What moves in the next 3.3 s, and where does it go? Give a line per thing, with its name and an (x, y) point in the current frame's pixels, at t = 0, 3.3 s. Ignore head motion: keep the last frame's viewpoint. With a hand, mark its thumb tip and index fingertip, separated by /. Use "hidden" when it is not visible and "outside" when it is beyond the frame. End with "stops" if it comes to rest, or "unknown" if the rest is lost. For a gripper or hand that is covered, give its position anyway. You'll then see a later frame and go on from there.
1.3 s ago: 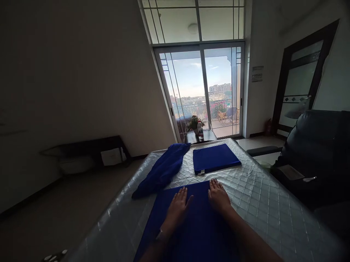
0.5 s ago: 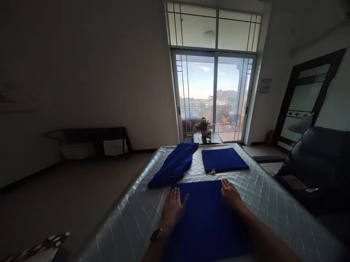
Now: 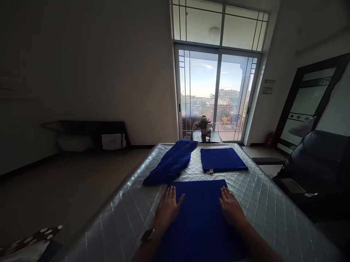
left hand: (184, 196)/(173, 188) (170, 210)/(165, 199)

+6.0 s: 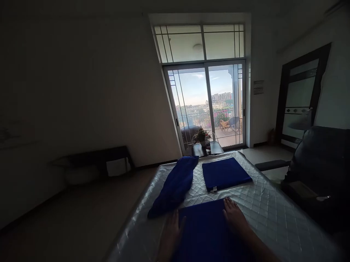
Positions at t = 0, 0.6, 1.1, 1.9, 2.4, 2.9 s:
left hand: (182, 220)/(177, 211) (183, 220)/(177, 212) (204, 219)/(202, 208) unknown
right hand: (225, 211)/(224, 201) (226, 217)/(226, 206) (228, 222)/(228, 209) (229, 222)/(227, 209) (230, 226)/(226, 214) (232, 249)/(230, 229)

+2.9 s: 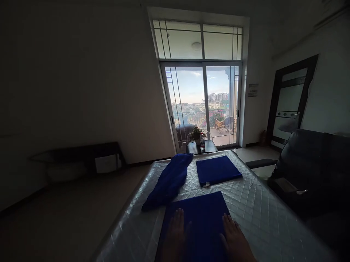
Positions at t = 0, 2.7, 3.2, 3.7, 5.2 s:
right hand: (221, 234)/(220, 218) (230, 261)/(225, 241) (222, 234)/(219, 219) (220, 231)/(221, 217) (216, 213)/(217, 203)

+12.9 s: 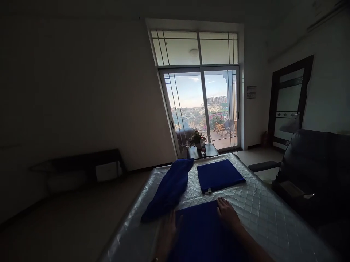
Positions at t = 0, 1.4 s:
right hand: (218, 208)/(216, 199) (217, 216)/(219, 204)

